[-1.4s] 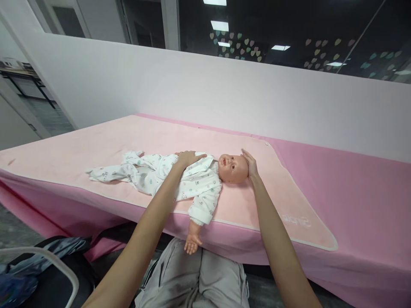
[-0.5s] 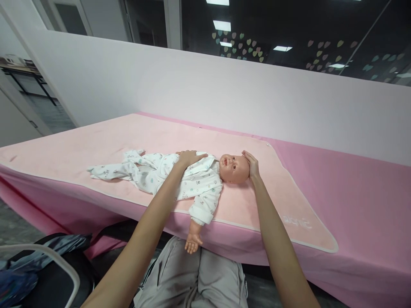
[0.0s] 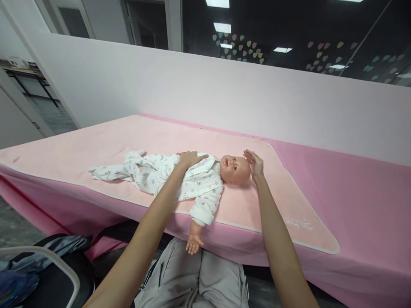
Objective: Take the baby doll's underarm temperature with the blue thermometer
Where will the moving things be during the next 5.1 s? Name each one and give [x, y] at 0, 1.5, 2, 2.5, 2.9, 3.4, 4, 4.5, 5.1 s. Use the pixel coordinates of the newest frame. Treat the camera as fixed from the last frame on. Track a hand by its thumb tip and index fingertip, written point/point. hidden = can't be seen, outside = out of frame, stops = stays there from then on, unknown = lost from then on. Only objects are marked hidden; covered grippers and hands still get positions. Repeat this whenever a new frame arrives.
blue-tipped thermometer: hidden hidden [205, 157] [203, 147] [200, 151] [201, 156] [200, 155] [203, 155] [230, 172]
left hand: [208, 156]/[197, 156] [204, 153]/[203, 158] [204, 154]/[204, 158] [190, 144]/[193, 142] [186, 145]/[187, 149] [182, 150]/[185, 157] [180, 150]/[186, 156] [188, 148]/[188, 154] [201, 151]/[204, 157]
right hand: [250, 153]/[245, 152] [210, 160]/[206, 159] [212, 155]/[210, 157] [221, 146]/[221, 145] [220, 154]/[221, 151] [221, 157]/[219, 162] [221, 157]/[218, 163] [224, 157]/[220, 160] [250, 176]/[248, 173]

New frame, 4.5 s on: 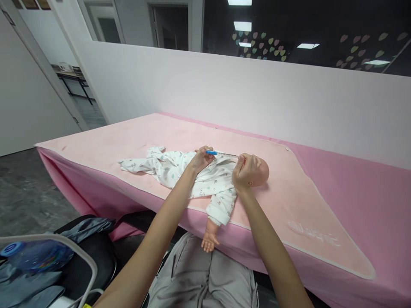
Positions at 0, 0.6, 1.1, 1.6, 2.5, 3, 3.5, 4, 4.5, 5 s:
blue-tipped thermometer: [222, 154] [250, 173] [241, 194] hidden hidden hidden hidden hidden hidden hidden
left hand: [208, 146]/[207, 153] [219, 150]/[222, 156] [220, 166]/[223, 161] [212, 159]/[218, 159] [223, 162]/[224, 159] [224, 165]/[225, 164] stops
right hand: [243, 158]/[238, 160] [273, 179]/[271, 176] [246, 204]/[244, 205] [226, 165]/[220, 161] [229, 171]/[223, 168] [228, 170]/[222, 164] [226, 165]/[223, 162] [228, 165]/[223, 163] stops

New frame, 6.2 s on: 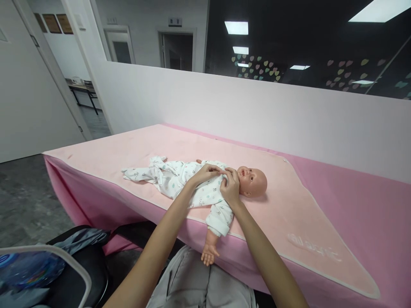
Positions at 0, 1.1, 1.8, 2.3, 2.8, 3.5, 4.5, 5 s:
white patterned baby onesie: [202, 189] [204, 190] [201, 191] [199, 191] [189, 194] stops
left hand: [223, 173]/[224, 174] [207, 183]/[212, 180] [210, 182]/[212, 180] [208, 180]/[210, 179] [195, 188]/[197, 183] [191, 185]/[196, 182] [191, 182]/[194, 183] [196, 187]/[198, 183]
right hand: [227, 179]/[220, 173] [215, 180]/[214, 182] [214, 180]/[213, 180] [212, 180]/[213, 182] [202, 183]/[200, 184] [202, 183]/[203, 184] stops

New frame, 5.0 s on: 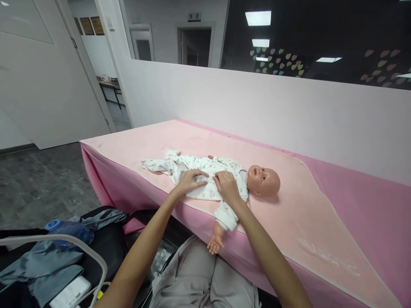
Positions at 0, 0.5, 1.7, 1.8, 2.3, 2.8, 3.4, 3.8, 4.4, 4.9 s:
blue-tipped thermometer: [250, 198] [250, 198] [251, 152] [253, 152] [251, 156] [258, 175] hidden hidden hidden hidden
white patterned baby onesie: [204, 184] [209, 180] [209, 180] [209, 180] [209, 180] [209, 180] [213, 183] [215, 182] [218, 183] [218, 184]
left hand: [207, 182]/[209, 177] [207, 180]/[208, 178] [229, 160]/[230, 151] [234, 153]/[237, 149] [233, 158]/[235, 158] [238, 169]/[240, 167] [234, 175]/[238, 172] [233, 174]/[237, 170] [235, 175]/[237, 169] [235, 173]/[237, 165]
right hand: [214, 177]/[214, 179] [252, 213]/[255, 214] [268, 149]/[268, 151] [270, 149]/[270, 150] [267, 149]/[267, 152] [280, 174]/[281, 174] [243, 184]/[238, 182] [237, 176]/[231, 169] stops

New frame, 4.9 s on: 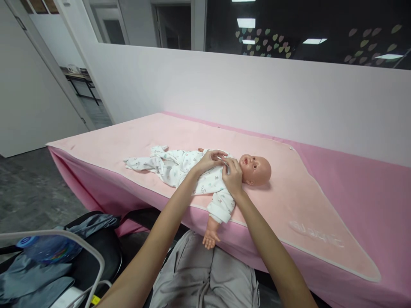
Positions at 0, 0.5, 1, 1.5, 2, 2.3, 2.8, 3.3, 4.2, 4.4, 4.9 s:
left hand: [225, 164]/[227, 156] [220, 155]/[223, 152] [210, 169]/[213, 168] [208, 164]/[211, 167] [210, 171]/[215, 167] [212, 170]/[215, 167] [212, 169]/[214, 166] [211, 175]/[213, 166] [195, 167]/[197, 169] [196, 168]/[198, 170] [197, 172]/[197, 170]
right hand: [227, 165]/[221, 160] [223, 168]/[218, 162] [217, 167]/[217, 169] [215, 168]/[216, 169] [216, 168]/[217, 170] [216, 168]/[217, 170] [216, 169]/[217, 172] [219, 166]/[218, 167] [216, 168]/[216, 168] stops

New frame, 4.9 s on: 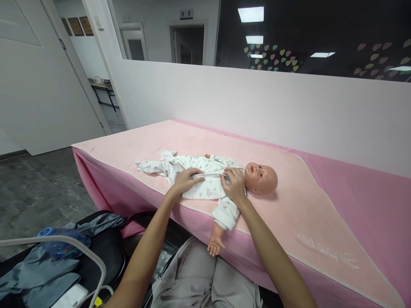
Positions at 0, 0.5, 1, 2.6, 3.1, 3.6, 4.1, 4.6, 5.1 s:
white patterned baby onesie: [205, 183] [205, 183] [205, 182] [210, 181] stops
left hand: [204, 178]/[204, 175] [206, 177]/[202, 177] [214, 163]/[217, 160] [225, 151]/[225, 152] [225, 158]/[219, 160] stops

